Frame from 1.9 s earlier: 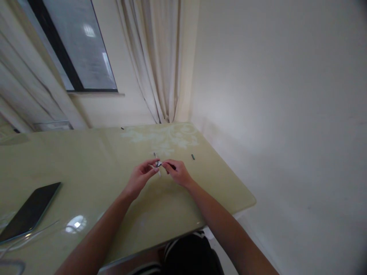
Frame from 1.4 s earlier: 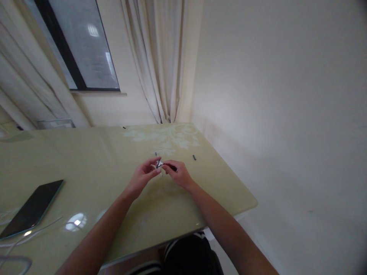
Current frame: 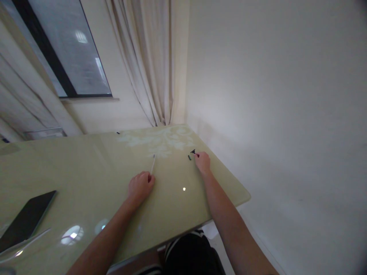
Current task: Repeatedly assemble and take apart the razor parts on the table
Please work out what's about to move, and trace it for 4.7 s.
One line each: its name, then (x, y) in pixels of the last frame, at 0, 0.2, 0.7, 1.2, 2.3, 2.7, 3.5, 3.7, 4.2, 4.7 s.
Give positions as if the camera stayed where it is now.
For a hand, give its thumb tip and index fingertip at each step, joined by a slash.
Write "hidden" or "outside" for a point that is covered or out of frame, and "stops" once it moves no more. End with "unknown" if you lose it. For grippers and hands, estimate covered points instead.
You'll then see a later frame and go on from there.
razor blade cartridge: (189, 157) (189, 157) (187, 159) (186, 160) (165, 169) (166, 170) (155, 167) stops
white toothbrush with dark bristles: (153, 168) (153, 163) (187, 150) (198, 152) (176, 164) (174, 165) (169, 169) stops
left hand: (153, 175)/(150, 182) (151, 172)/(149, 179) (178, 166)/(175, 168) (188, 160)/(187, 160) (166, 172)/(163, 171) (168, 173)/(167, 165) (159, 169)/(155, 164) stops
right hand: (194, 154)/(195, 158) (192, 151)/(195, 157) (187, 143)/(184, 152) (200, 143)/(195, 152) (167, 165)/(169, 168) (165, 167)/(166, 170) stops

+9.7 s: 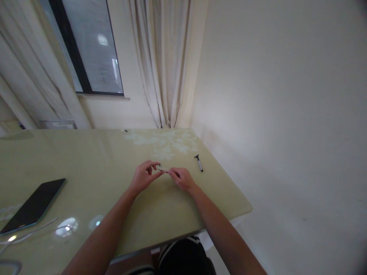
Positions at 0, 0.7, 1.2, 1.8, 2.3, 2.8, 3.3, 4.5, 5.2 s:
white toothbrush with dark bristles: (170, 173) (171, 170) (176, 167) (167, 165) (172, 165) (172, 166) (169, 169) (171, 163) (170, 164)
right hand: (170, 170)/(169, 175) (171, 168)/(171, 174) (172, 168)/(173, 173) (166, 163)/(168, 169) stops

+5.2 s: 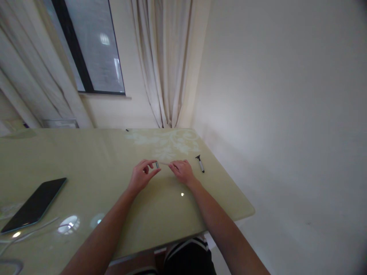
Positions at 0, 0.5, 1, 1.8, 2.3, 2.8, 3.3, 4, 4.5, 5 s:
white toothbrush with dark bristles: (171, 165) (173, 165) (169, 167) (171, 167) (172, 165) (174, 163) (175, 163) (172, 163) (175, 163) (182, 157)
right hand: (169, 165)/(170, 168) (170, 165)/(170, 168) (169, 166)/(167, 168) (169, 164)/(168, 167) (169, 163)/(172, 168) (171, 161)/(176, 169) (171, 161)/(177, 170) (169, 161)/(175, 169) (171, 160)/(175, 164) (179, 154)/(181, 160)

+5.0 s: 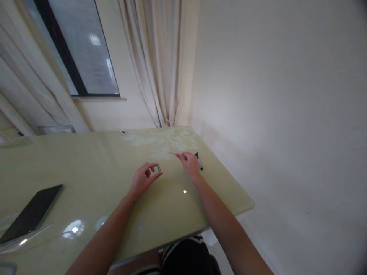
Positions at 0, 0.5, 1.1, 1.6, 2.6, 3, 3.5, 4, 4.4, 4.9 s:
black and silver razor handle: (200, 162) (200, 162) (200, 162) (200, 162) (199, 160) (199, 159) (156, 164) (148, 169) stops
razor blade cartridge: (159, 168) (183, 165) (187, 162) (187, 162) (185, 163) (173, 166) (139, 170) stops
razor blade cartridge: (196, 154) (196, 154) (196, 154) (196, 154) (196, 154) (196, 154) (152, 156) (147, 160) stops
white toothbrush with dark bristles: (179, 155) (205, 152) (206, 158) (208, 158) (209, 162) (209, 162) (209, 162) (209, 162) (198, 158) (163, 165)
left hand: (161, 171)/(158, 166) (184, 168)/(182, 163) (189, 166)/(186, 161) (188, 165)/(186, 160) (186, 166)/(187, 161) (175, 169)/(174, 164) (141, 172)/(140, 168) (140, 171)/(139, 168) (139, 169)/(138, 166) (154, 173)/(147, 182)
right hand: (176, 153)/(179, 159) (205, 152)/(202, 156) (207, 158)/(206, 161) (209, 159)/(208, 160) (189, 156)/(190, 158) (199, 161)/(198, 157) (158, 163)/(158, 162) (181, 157)/(182, 156) (199, 162)/(197, 159) (161, 167)/(161, 165)

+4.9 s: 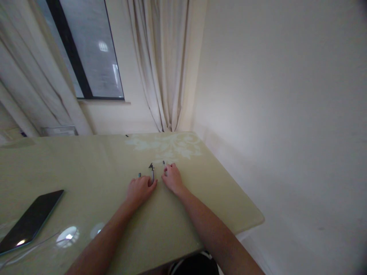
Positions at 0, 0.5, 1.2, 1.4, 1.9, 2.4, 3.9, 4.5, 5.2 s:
black and silver razor handle: (153, 173) (153, 173) (153, 173) (153, 173) (152, 175) (168, 171) (173, 176) (202, 164) (194, 165)
razor blade cartridge: (150, 165) (150, 165) (150, 165) (150, 165) (150, 165) (172, 160) (155, 169) (191, 166) hidden
left hand: (156, 179)/(149, 188) (155, 179)/(149, 187) (139, 176)/(136, 173) (137, 178)/(134, 171) (149, 174)/(146, 177) (160, 177)/(156, 181) (158, 176)/(158, 166) (193, 170)/(192, 164) (152, 171)/(148, 167)
right hand: (164, 173)/(163, 170) (159, 177)/(158, 174) (161, 178)/(161, 171) (161, 176)/(161, 171) (162, 177)/(161, 175) (166, 165)/(161, 172) (169, 168)/(168, 179) (204, 154)/(199, 161) (193, 154)/(189, 161)

